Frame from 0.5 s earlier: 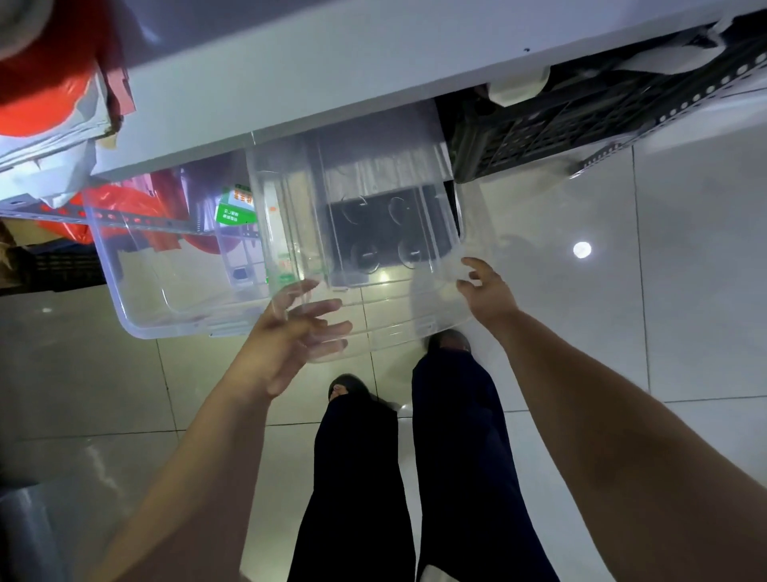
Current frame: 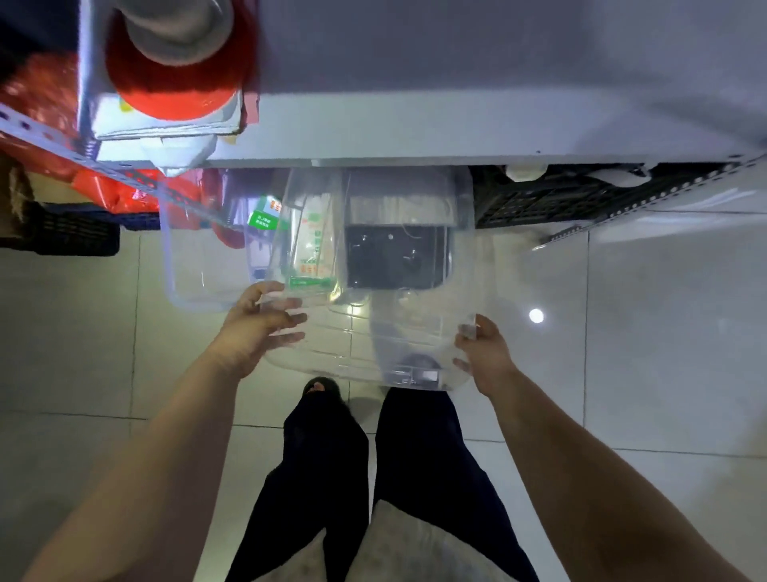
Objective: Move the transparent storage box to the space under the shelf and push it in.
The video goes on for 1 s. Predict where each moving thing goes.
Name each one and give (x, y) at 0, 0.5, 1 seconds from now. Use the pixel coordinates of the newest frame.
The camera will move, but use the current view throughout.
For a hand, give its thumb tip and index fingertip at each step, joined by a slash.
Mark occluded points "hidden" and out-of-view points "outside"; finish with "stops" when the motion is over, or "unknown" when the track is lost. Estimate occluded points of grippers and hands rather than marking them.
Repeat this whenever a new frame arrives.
transparent plastic box lid: (374, 286) (266, 250) (250, 238)
left hand: (293, 324)/(290, 292) (181, 285)/(169, 265) (167, 272)/(178, 289)
right hand: (457, 338)/(466, 317) (351, 283)/(371, 255) (332, 277)/(332, 278)

